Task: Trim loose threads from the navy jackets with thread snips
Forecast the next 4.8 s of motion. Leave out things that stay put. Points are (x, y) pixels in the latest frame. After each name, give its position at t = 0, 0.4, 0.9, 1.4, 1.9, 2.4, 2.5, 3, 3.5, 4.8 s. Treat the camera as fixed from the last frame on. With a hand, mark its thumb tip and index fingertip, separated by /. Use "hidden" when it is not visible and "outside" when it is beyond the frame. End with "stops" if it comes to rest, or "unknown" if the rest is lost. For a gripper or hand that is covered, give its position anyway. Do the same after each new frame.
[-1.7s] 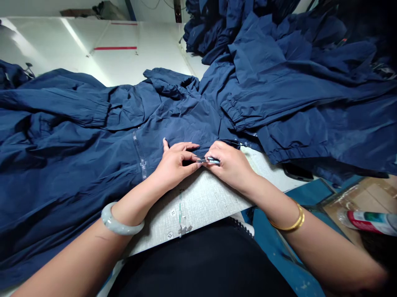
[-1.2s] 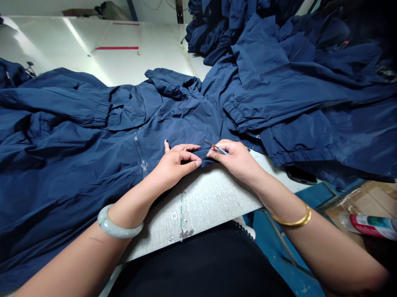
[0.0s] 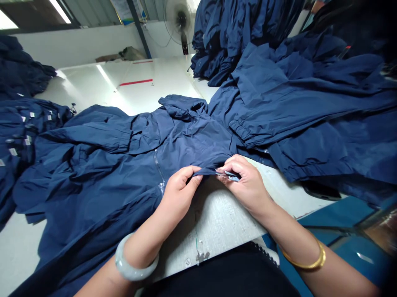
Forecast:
thread snips: (229, 175) (223, 169) (211, 167) (201, 156) (210, 145) (206, 156) (206, 157) (208, 153) (222, 144) (201, 210)
navy hooded jacket: (152, 165) (150, 160) (135, 165) (123, 166) (141, 158) (144, 157) (144, 159) (147, 157) (150, 160) (147, 179)
left hand: (202, 175)/(205, 176) (203, 169)/(201, 176) (195, 169)/(198, 171) (186, 166)/(188, 169) (184, 160)/(187, 161) (188, 163)/(189, 163) (191, 165)/(191, 166) (188, 164)/(190, 166) (195, 184)/(190, 181) (100, 283)/(101, 244)
right hand: (219, 174)/(219, 175) (213, 172)/(214, 172) (201, 170)/(199, 167) (188, 162)/(193, 168) (198, 148)/(199, 153) (193, 160)/(195, 160) (193, 163)/(196, 160) (193, 161)/(194, 160) (217, 147)/(211, 150) (199, 211)/(186, 198)

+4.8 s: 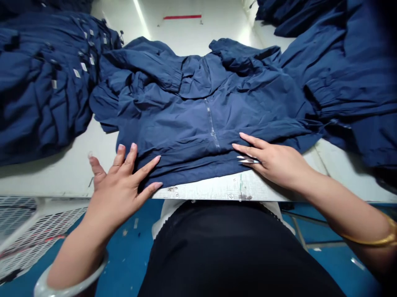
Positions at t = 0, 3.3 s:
thread snips: (248, 160) (387, 51)
navy hooded jacket: (205, 116) (189, 79)
left hand: (160, 183)/(161, 158) (64, 98)/(64, 104)
right hand: (246, 161)/(235, 146) (357, 54)/(346, 67)

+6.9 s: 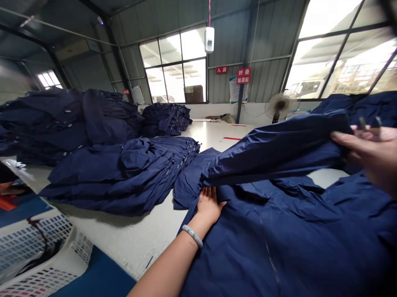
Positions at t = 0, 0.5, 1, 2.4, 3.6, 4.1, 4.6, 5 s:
thread snips: hidden hidden outside (309, 247) (312, 263) (306, 252) (317, 250) (307, 252)
navy hooded jacket: (264, 219) (277, 252) (282, 253) (284, 245) (288, 245) (282, 241) stops
left hand: (225, 202)/(214, 187) (219, 211)/(221, 209) (200, 186)/(206, 187) outside/(259, 255) (262, 264)/(267, 240) (257, 261)/(264, 251) (250, 237)/(260, 234) (251, 241)/(255, 251)

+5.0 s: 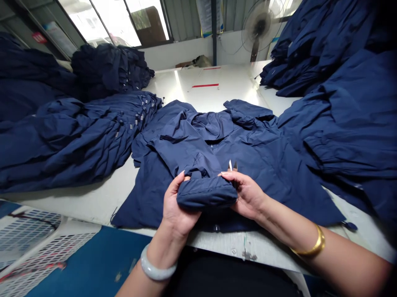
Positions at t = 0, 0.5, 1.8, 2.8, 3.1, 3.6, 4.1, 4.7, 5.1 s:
thread snips: (233, 168) (228, 167) (233, 173) (244, 162) (241, 167) (241, 165) (240, 170) (230, 167) (224, 183)
left hand: (188, 174)/(188, 180) (182, 171)/(198, 178) (205, 174)/(213, 169) (207, 172)/(208, 164) (220, 186)/(204, 163) (221, 184)/(215, 173) (221, 182)/(225, 184) (212, 179)/(211, 183) (213, 177)/(212, 184)
right hand: (222, 175)/(223, 178) (219, 171)/(221, 178) (219, 180)/(220, 182) (226, 173)/(230, 175) (222, 181)/(227, 180) (225, 175)/(228, 177) (226, 175)/(231, 182) (228, 173)/(223, 177) (226, 183)/(218, 186)

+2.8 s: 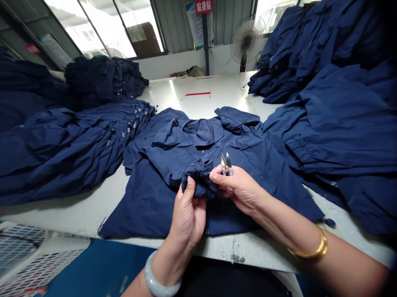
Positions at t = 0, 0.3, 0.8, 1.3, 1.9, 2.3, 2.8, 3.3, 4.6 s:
thread snips: (226, 166) (224, 171) (224, 169) (223, 174) (214, 171) (210, 187) (207, 189) (205, 190) (136, 190)
navy hooded jacket: (205, 171) (204, 172) (204, 172) (205, 172) (204, 173) (205, 173) (204, 173) (205, 173) (156, 195)
left hand: (193, 177)/(196, 169) (205, 190)/(190, 169) (207, 188)/(202, 177) (206, 185)/(211, 188) (198, 183)/(197, 188) (199, 181)/(198, 188) (204, 181)/(204, 187) (204, 179)/(201, 188) (123, 232)/(137, 212)
right hand: (209, 177)/(215, 179) (207, 184)/(212, 183) (209, 179)/(214, 181) (210, 179)/(215, 185) (212, 177)/(209, 181) (212, 187)/(205, 190) (209, 191)/(202, 192) (208, 191)/(201, 192) (121, 207)/(126, 203)

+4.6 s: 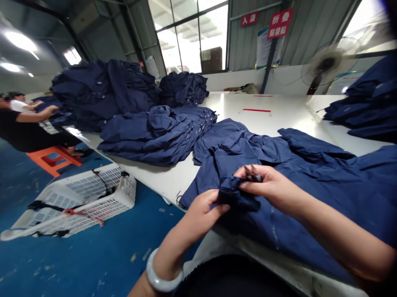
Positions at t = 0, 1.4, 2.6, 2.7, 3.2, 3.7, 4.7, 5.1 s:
thread snips: (252, 176) (273, 185) (275, 126) (256, 126) (261, 133) (262, 133) (263, 134) (246, 157)
navy hooded jacket: (267, 186) (266, 180) (271, 183) (270, 183) (265, 178) (263, 177) (267, 181) (265, 186)
left hand: (229, 204)/(234, 193) (228, 201)/(229, 181) (240, 171)/(256, 160) (237, 170)/(255, 163) (220, 174)/(243, 168) (218, 173)/(231, 155) (235, 170)/(234, 161) (242, 165)/(240, 155)
right hand: (240, 184)/(237, 182) (263, 184)/(252, 174) (274, 126)/(274, 130) (254, 128)/(257, 132) (255, 131)/(255, 137) (254, 131)/(256, 137) (254, 137)/(253, 139) (243, 161)/(243, 160)

